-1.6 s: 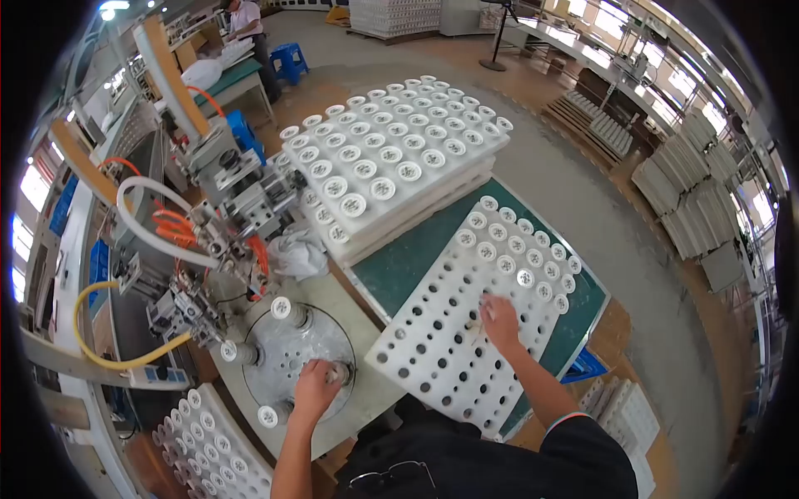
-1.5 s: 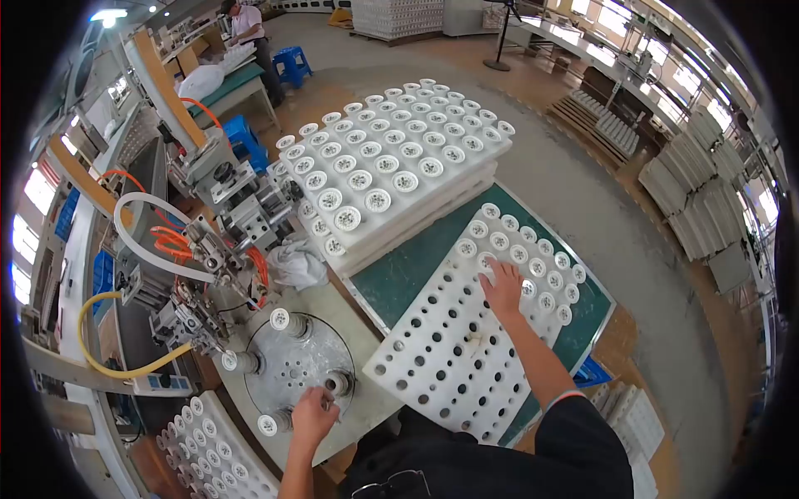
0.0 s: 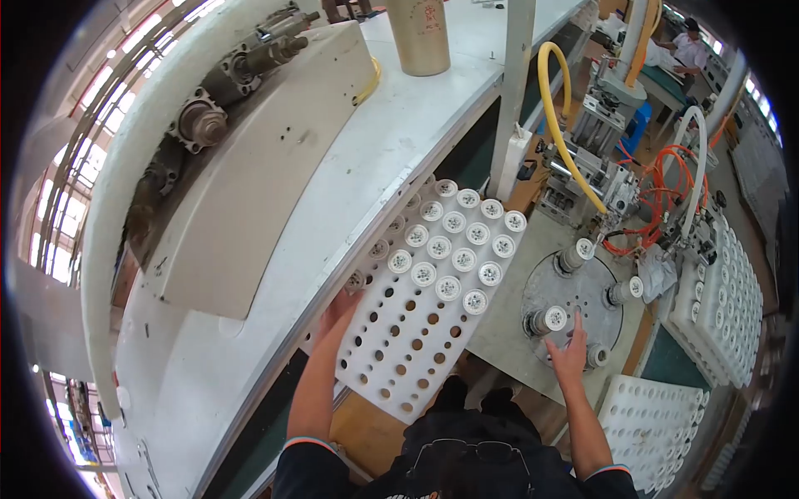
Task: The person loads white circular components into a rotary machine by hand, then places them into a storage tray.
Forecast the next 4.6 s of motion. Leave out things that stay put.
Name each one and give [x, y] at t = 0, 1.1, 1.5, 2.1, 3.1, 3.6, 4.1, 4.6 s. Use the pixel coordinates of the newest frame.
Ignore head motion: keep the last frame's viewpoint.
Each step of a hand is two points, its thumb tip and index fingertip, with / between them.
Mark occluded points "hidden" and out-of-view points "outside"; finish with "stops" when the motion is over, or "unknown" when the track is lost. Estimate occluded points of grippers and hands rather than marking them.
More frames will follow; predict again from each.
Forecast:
white circular component: hidden hidden hidden hidden hidden hidden [665, 472] [674, 447]
white circular component: hidden hidden hidden [648, 370] [571, 253] stops
white circular component: hidden [570, 320] [570, 320] [570, 320] [570, 320] [570, 320] [570, 320] [623, 356]
white circular component: [584, 248] [584, 248] [584, 248] [558, 349] [368, 287] hidden hidden hidden
left hand: [361, 295]/[344, 271] [575, 354]/[581, 335] [611, 370]/[618, 361] [601, 369]/[620, 346] [386, 326]/[373, 288] [520, 331]/[523, 316] [610, 368]/[619, 356] [613, 369]/[629, 346]
right hand: [549, 344]/[577, 314] [608, 360]/[626, 341] [674, 436]/[687, 436] [652, 375]/[669, 360] [585, 356]/[597, 338] [544, 325]/[557, 297] [659, 471]/[671, 471] [668, 444]/[684, 439]

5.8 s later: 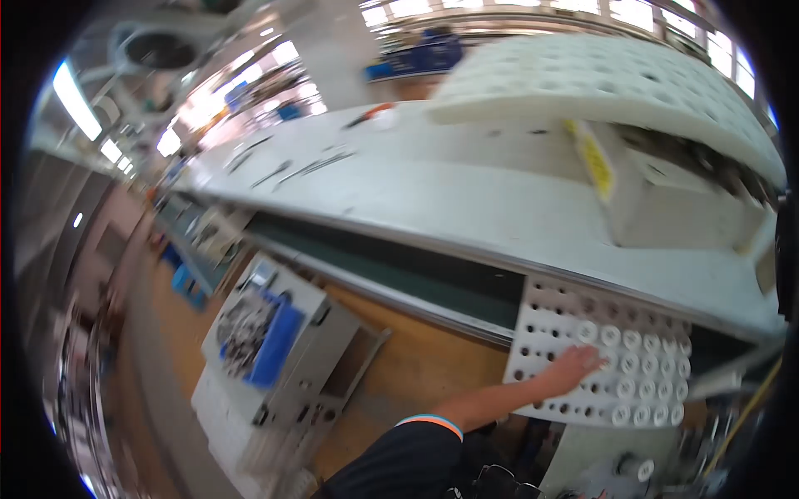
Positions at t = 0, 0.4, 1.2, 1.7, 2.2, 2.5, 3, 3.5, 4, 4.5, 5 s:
white circular component: hidden hidden hidden hidden hidden hidden hidden hidden hidden outside [613, 485]
white circular component: hidden hidden hidden hidden [604, 477] [658, 481] stops
white circular component: hidden hidden [661, 486] [661, 486] [661, 486] [661, 486] [661, 486] [661, 486] [661, 486] outside [595, 416]
white circular component: hidden hidden outside outside [577, 473] [601, 389] stops
left hand: [577, 378]/[602, 357] [581, 444]/[594, 432] outside outside [560, 478]/[594, 464] [586, 401]/[614, 382] [572, 403]/[608, 381] outside outside outside [582, 426]/[611, 409]
right hand: [580, 494]/[599, 488] [616, 462]/[636, 457] unknown

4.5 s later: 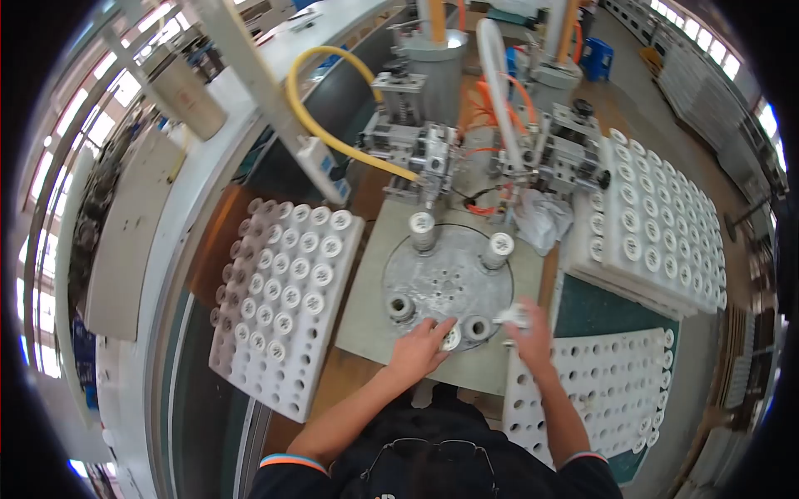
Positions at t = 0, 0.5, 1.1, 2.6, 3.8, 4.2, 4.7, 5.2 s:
white circular component: hidden hidden hidden [628, 394] [420, 224] stops
white circular component: hidden hidden hidden [463, 238] [463, 238] [463, 238] [463, 238] [516, 323]
white circular component: [512, 317] [391, 302] [456, 231] [456, 231] [456, 231] [456, 231] hidden hidden
white circular component: [422, 223] [422, 223] [422, 223] [470, 327] [218, 344] hidden hidden hidden
white circular component: [449, 337] [300, 339] [300, 336] hidden hidden hidden hidden hidden
left hand: [445, 355]/[454, 322] [306, 354]/[291, 324] [315, 372]/[297, 341] [471, 345]/[486, 314] [224, 362]/[205, 336] [258, 333]/[252, 316] [482, 345]/[493, 325] [484, 340]/[492, 308]
right hand: [512, 327]/[525, 301] [395, 323]/[398, 287] [393, 311]/[391, 289] [620, 395]/[641, 385] [419, 332]/[430, 303] [376, 307]/[370, 280] [646, 339]/[664, 332] [660, 337]/[673, 329]

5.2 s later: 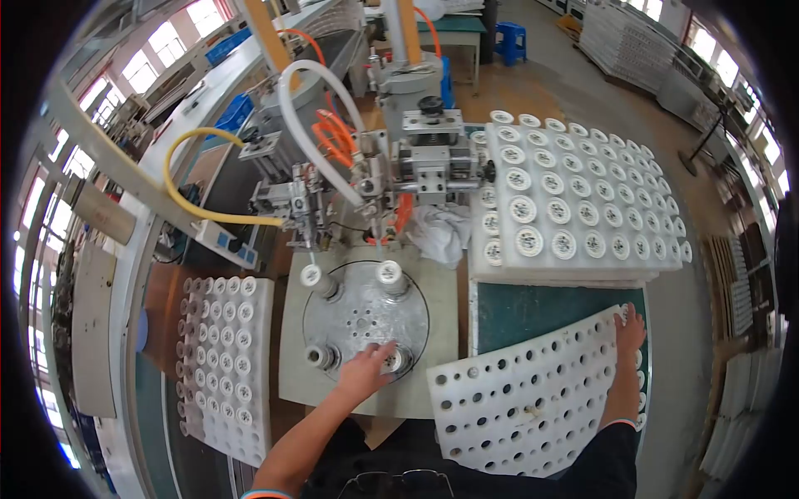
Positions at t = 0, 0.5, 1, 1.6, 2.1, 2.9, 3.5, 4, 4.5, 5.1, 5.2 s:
white circular component: hidden hidden hidden hidden hidden [637, 354] [345, 337] [339, 261] stops
white circular component: [624, 312] [370, 361] [313, 274] [313, 274] [313, 274] [313, 274] [313, 274] [313, 274] [313, 274] hidden hidden
white circular component: [311, 274] [311, 274] [311, 274] [311, 274] [311, 274] [388, 365] [246, 439] [206, 421] hidden hidden hidden
white circular component: [392, 361] [273, 418] [169, 433] [176, 426] hidden hidden hidden hidden hidden hidden hidden
left hand: [388, 376]/[387, 344] [311, 427]/[300, 399] [197, 438]/[178, 423] [208, 433]/[188, 416] [364, 387]/[362, 360] [379, 381]/[384, 350] [254, 449]/[234, 427] [214, 435]/[192, 413] [235, 425]/[222, 409] [379, 380]/[386, 364] [371, 380]/[376, 366]
right hand: [618, 316]/[632, 302] [368, 369]/[371, 342] [304, 372]/[296, 340] [291, 356]/[282, 333] [440, 363]/[446, 344] [624, 357]/[643, 344] [312, 366]/[298, 338] [318, 369]/[313, 341] [287, 362]/[276, 339] [628, 400]/[650, 384] [626, 402]/[646, 385]

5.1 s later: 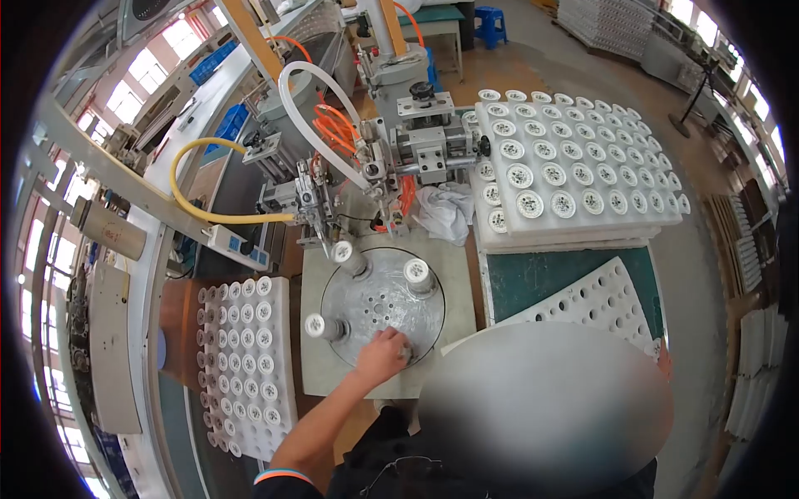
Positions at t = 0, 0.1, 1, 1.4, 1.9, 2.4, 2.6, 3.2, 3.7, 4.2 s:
white circular component: hidden hidden hidden hidden [306, 353] [294, 281] stops
white circular component: hidden hidden hidden hidden hidden [417, 341] [421, 339] [342, 341] [362, 274] [362, 274]
white circular component: [315, 326] [315, 326] [315, 326] [315, 326] [315, 326] [315, 326] [315, 326] [315, 326] [277, 400] [216, 447]
white circular component: [342, 252] [342, 252] [342, 252] [342, 252] [342, 252] [342, 252] [430, 336] hidden hidden hidden
white circular component: [416, 269] [416, 269] [292, 422] [240, 433] [240, 434] hidden hidden hidden hidden hidden
left hand: [403, 359]/[408, 342] [395, 359]/[398, 344] [300, 431]/[279, 411] [254, 442]/[233, 426] [259, 450]/[232, 434] [382, 364]/[375, 338] [404, 355]/[407, 334] [338, 354]/[331, 329] [348, 392]/[330, 363] [271, 448]/[247, 432]
right hand: [648, 356]/[667, 337] [646, 358]/[663, 339] [648, 355]/[664, 349] [619, 368]/[639, 363] [332, 359]/[316, 337] [415, 343]/[426, 318] [423, 339]/[425, 322] [364, 353]/[363, 333] [423, 378]/[417, 364] [315, 462]/[295, 451]

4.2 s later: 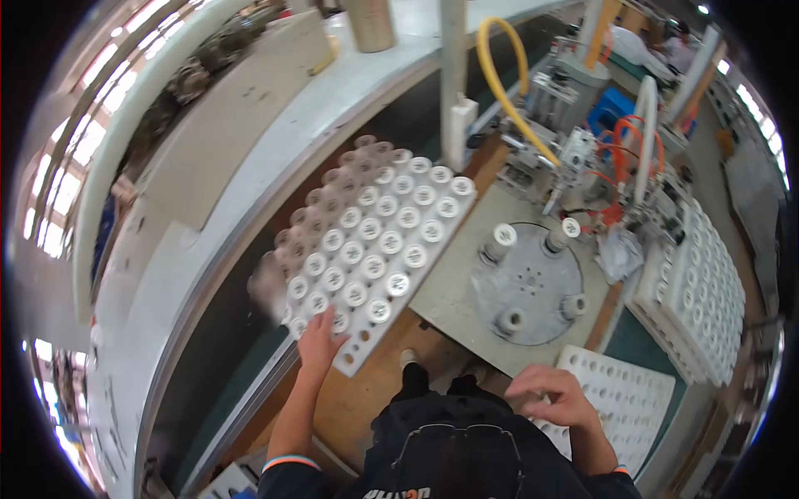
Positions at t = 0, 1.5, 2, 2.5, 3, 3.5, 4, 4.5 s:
white circular component: [571, 227] [571, 227] [571, 227] [571, 227] [495, 278] [490, 274] [410, 326] [323, 363]
white circular component: [504, 235] [504, 235] [504, 235] [504, 235] [551, 325] [556, 325] [493, 329] [392, 323]

